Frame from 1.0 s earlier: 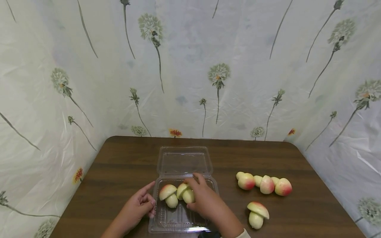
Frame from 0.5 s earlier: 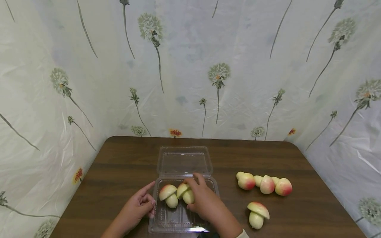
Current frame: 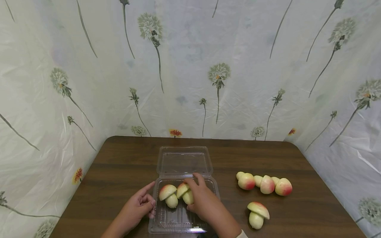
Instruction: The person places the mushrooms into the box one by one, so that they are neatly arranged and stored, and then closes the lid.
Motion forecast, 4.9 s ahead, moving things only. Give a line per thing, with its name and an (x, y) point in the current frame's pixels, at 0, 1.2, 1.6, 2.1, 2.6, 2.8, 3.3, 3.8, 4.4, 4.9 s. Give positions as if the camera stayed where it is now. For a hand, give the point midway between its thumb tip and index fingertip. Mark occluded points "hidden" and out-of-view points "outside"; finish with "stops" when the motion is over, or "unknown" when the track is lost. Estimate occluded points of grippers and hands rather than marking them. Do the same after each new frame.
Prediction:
right hand: (192, 192) (193, 192) (193, 192) (193, 191) (193, 191) (192, 191) (193, 190) (196, 187) (199, 189) (202, 187)

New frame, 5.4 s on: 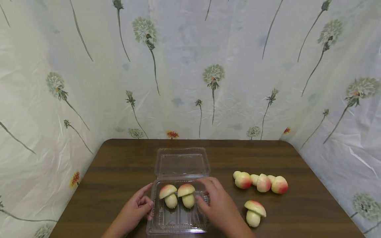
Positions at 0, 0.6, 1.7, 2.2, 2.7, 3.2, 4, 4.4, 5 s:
right hand: (203, 185) (208, 185) (216, 187) (219, 190) (224, 192) (228, 193) (235, 196) (241, 199) (247, 200)

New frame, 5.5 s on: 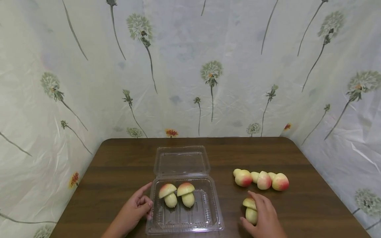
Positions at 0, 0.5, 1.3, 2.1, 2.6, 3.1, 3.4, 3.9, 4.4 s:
cream mushroom with red-tipped cap: (253, 210) (253, 209) (252, 210) (247, 210) (243, 209) (239, 208) (238, 207) (238, 200) (234, 195)
right hand: (249, 201) (250, 204) (253, 206) (249, 206) (245, 205) (242, 205) (242, 203) (241, 197) (238, 192)

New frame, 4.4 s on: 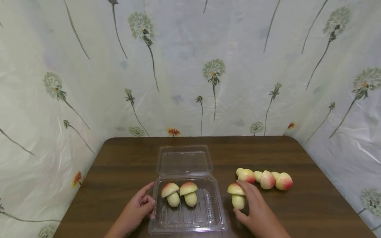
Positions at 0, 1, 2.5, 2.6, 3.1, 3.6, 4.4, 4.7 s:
cream mushroom with red-tipped cap: (238, 196) (230, 191) (217, 191) (217, 191) (215, 191) (212, 190) (209, 190) (208, 190)
right hand: (241, 192) (235, 188) (223, 189) (222, 189) (220, 188) (218, 188) (215, 187) (214, 187)

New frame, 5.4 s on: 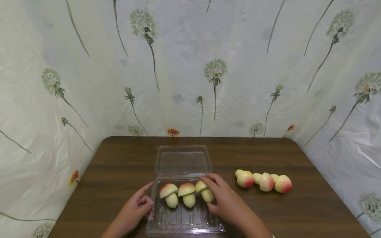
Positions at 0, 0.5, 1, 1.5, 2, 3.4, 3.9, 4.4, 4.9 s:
right hand: (211, 187) (211, 187) (211, 188) (210, 189) (210, 190) (209, 190) (210, 188) (215, 183) (228, 179)

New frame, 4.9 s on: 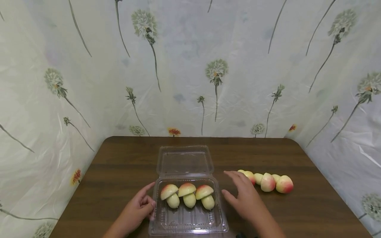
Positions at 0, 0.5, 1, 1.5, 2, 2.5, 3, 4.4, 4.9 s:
right hand: (229, 179) (238, 177) (248, 175) (256, 175) (266, 176) (272, 176) (278, 175) (289, 176) (288, 177)

